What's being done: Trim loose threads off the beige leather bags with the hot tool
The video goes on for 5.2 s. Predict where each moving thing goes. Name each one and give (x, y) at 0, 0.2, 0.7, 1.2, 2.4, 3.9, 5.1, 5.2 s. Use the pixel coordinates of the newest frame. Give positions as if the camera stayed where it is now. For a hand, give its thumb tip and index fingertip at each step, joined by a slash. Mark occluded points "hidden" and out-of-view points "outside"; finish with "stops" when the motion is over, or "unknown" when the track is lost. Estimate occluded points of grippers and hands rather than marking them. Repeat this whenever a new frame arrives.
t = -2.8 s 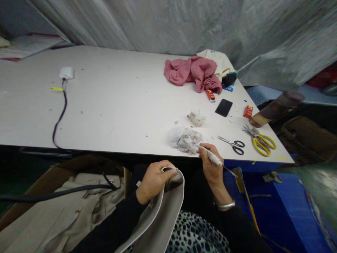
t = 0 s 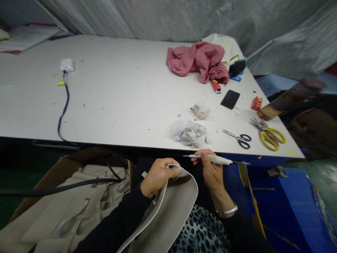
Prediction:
beige leather bag: (171, 211) (165, 211) (163, 209) (166, 210) (165, 217) (138, 179) outside outside
white-wrapped hot tool: (217, 160) (220, 146) (217, 146) (224, 149) (209, 201) (174, 175) (184, 199) (175, 207)
left hand: (183, 172)/(182, 172) (178, 168)/(176, 169) (177, 165)/(174, 165) (179, 167)/(176, 167) (181, 174)/(178, 174) (109, 188)/(107, 188) unknown
right hand: (203, 152)/(197, 155) (209, 137)/(205, 139) (205, 138)/(202, 139) (208, 142)/(202, 144) (189, 192)/(186, 187) (168, 172)/(171, 170) (158, 201)/(171, 187) (153, 207)/(165, 193)

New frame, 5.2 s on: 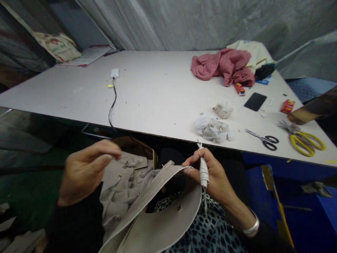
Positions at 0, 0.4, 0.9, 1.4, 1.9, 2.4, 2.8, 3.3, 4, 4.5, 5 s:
beige leather bag: (155, 211) (160, 200) (177, 185) (185, 182) (185, 181) (186, 183) (187, 186) (187, 187) (185, 183) stops
white-wrapped hot tool: (204, 171) (206, 162) (222, 159) (239, 144) (235, 141) (244, 142) (231, 147) (230, 146) (234, 147) (241, 137) (239, 140)
left hand: (133, 155)/(136, 150) (188, 163)/(197, 158) (199, 153)/(196, 154) (201, 149)/(197, 151) (202, 147)/(197, 149) (202, 151)/(199, 152) (203, 154)/(201, 155) (204, 155)/(201, 156) (200, 151)/(196, 152) stops
right hand: (186, 169)/(195, 162) (194, 160)/(198, 151) (211, 149)/(209, 140) (229, 134)/(226, 132) (224, 133)/(223, 132) (227, 135)/(225, 136) (216, 144)/(213, 147) (215, 144)/(212, 149) (222, 141)/(217, 143) (230, 131)/(227, 132) (226, 133)/(224, 132)

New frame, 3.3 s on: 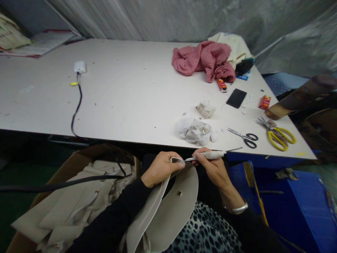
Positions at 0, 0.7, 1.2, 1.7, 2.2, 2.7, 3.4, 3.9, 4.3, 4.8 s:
beige leather bag: (166, 209) (165, 205) (160, 205) (162, 204) (162, 206) (163, 206) (163, 204) (159, 195) (145, 187) (140, 191)
white-wrapped hot tool: (212, 155) (216, 154) (223, 143) (221, 147) (213, 155) (208, 151) (203, 169) (217, 176) (199, 204) (179, 202)
left hand: (185, 166)/(183, 166) (181, 162)/(178, 162) (179, 161)/(177, 160) (180, 162)/(177, 160) (181, 162)/(178, 160) (181, 163)/(179, 161) (177, 161)/(175, 159) (161, 151)/(158, 148) (121, 150)/(119, 148) (100, 154)/(98, 152)
right hand: (196, 154)/(194, 158) (204, 149)/(200, 150) (212, 136)/(209, 136) (208, 139)/(206, 138) (196, 153)/(194, 155) (193, 150)/(190, 154) (195, 159)/(190, 158) (206, 163)/(204, 162) (180, 197)/(184, 193) (163, 211)/(177, 199)

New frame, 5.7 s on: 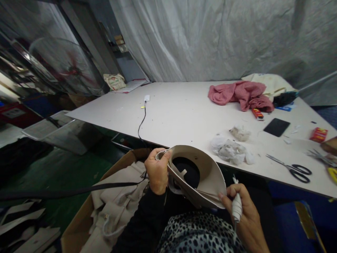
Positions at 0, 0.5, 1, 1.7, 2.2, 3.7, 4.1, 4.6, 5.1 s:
beige leather bag: (194, 178) (202, 182) (205, 189) (205, 194) (211, 192) (239, 201) (237, 193) (221, 188) (217, 173)
white-wrapped hot tool: (237, 205) (244, 213) (255, 216) (253, 215) (259, 212) (295, 209) (288, 202) (265, 193) (279, 177)
left hand: (171, 151)/(167, 153) (176, 159)/(173, 163) (174, 168)/(171, 175) (173, 173)/(173, 184) (174, 175)/(176, 175) (205, 196)/(209, 202) (211, 182)/(217, 181) (201, 189)/(200, 192) (202, 175)/(198, 177)
right hand: (222, 194)/(231, 199) (229, 199)/(237, 205) (236, 201)/(245, 204) (236, 199)/(246, 202) (243, 199)/(252, 202) (280, 200)/(288, 202) (269, 192)/(280, 194) (250, 186)/(257, 188) (262, 163)/(257, 158)

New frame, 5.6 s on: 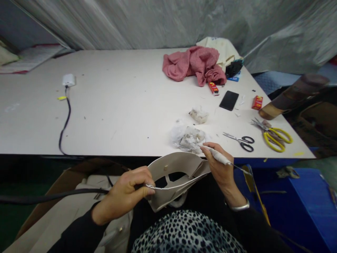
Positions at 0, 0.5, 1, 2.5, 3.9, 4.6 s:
beige leather bag: (175, 179) (176, 177) (178, 176) (178, 181) (178, 211) (174, 211)
white-wrapped hot tool: (219, 157) (212, 148) (205, 184) (194, 209) outside outside
left hand: (153, 186)/(152, 193) (156, 188)/(154, 193) (159, 197)/(159, 200) (157, 207)/(157, 215) (151, 242)/(151, 248) (146, 235)/(149, 240)
right hand: (203, 148)/(204, 147) (197, 145)/(198, 143) (181, 185)/(178, 185) (166, 215)/(162, 212) outside/(160, 241) outside/(157, 250)

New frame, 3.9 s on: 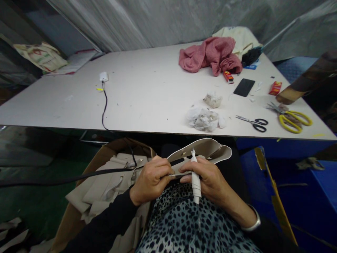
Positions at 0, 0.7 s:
white-wrapped hot tool: (196, 181) (189, 185)

